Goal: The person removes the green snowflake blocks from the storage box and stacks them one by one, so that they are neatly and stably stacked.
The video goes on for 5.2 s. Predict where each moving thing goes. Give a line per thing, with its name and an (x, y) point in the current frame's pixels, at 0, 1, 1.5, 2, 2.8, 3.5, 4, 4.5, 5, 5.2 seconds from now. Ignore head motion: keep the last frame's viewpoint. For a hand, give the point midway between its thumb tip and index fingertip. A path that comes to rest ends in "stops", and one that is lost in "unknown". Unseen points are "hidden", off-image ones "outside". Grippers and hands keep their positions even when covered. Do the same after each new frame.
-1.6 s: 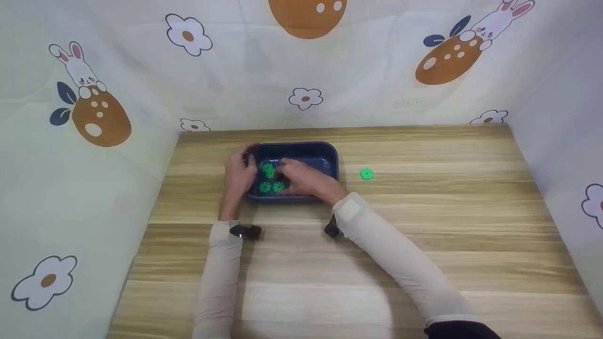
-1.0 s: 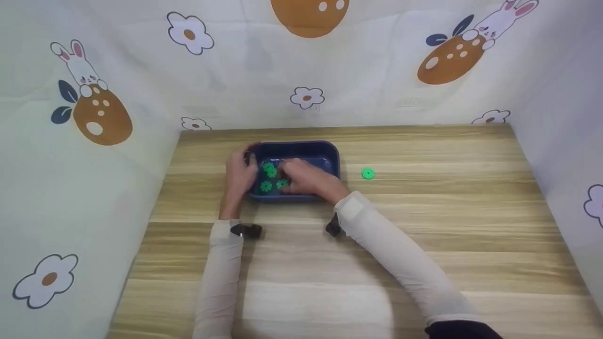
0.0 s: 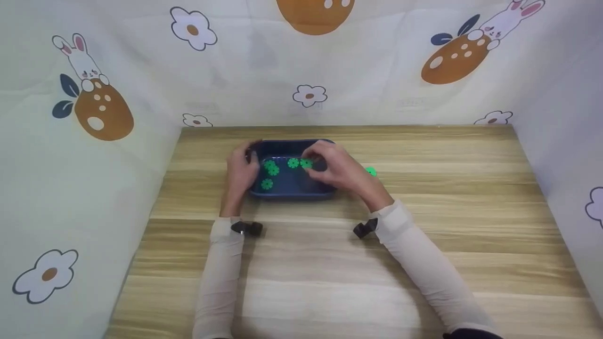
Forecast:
green snowflake block: (306, 164) (343, 169) (361, 168) (369, 169) stops
right hand: (302, 169) (338, 173) (357, 174) (364, 173) (364, 176) (364, 177) (364, 177) (358, 171) (326, 159) (311, 160)

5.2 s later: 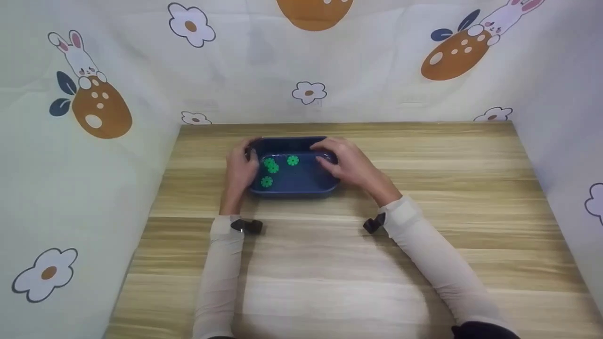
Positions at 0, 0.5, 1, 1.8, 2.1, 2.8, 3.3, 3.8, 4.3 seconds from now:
green snowflake block: (293, 160) (293, 160) (293, 160) (296, 169) (298, 168) (312, 155) (329, 150) (348, 154) (362, 156)
right hand: (311, 157) (295, 163) (287, 168) (292, 172) (295, 172) (307, 159) (323, 156) (343, 160) (357, 160)

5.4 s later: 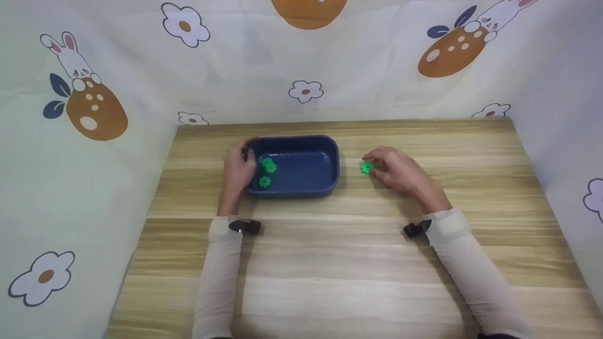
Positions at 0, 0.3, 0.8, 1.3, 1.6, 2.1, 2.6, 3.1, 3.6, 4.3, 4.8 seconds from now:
right hand: (363, 169) (361, 172) (362, 171) (361, 171) (361, 172) (358, 165) (335, 156) (302, 159) (283, 167) (263, 184) (261, 187)

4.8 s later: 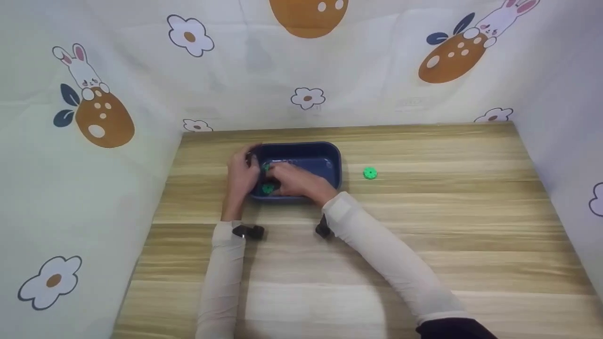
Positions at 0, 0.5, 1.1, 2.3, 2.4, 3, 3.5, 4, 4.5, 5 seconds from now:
green snowflake block: (268, 188) (273, 190) (283, 182) (318, 164) (322, 165) (355, 162) (369, 165) (369, 169) stops
right hand: (264, 192) (270, 191) (280, 186) (315, 170) (318, 171) (351, 166) (364, 170) (366, 173) stops

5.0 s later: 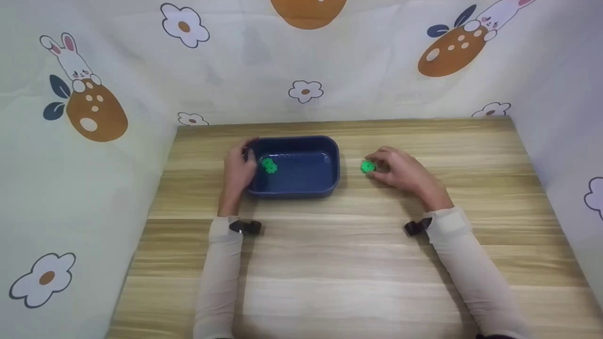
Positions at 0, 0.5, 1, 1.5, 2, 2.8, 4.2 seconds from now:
right hand: (364, 170) (364, 171) (364, 172) (361, 171) (346, 157) (303, 157) (265, 172)

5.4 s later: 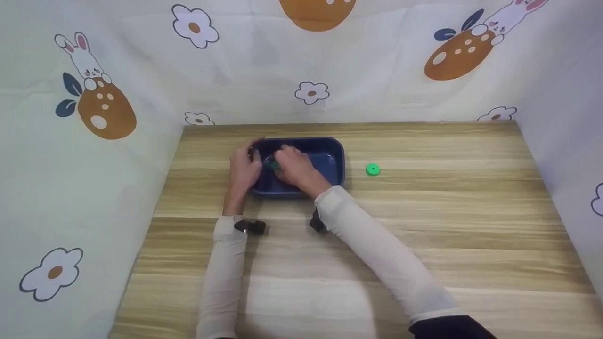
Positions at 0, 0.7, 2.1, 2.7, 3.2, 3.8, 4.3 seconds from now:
green snowflake block: (275, 167) (290, 171) (347, 161) (373, 164) stops
right hand: (276, 171) (290, 173) (343, 165) (369, 168) (370, 172) (368, 172) (352, 162)

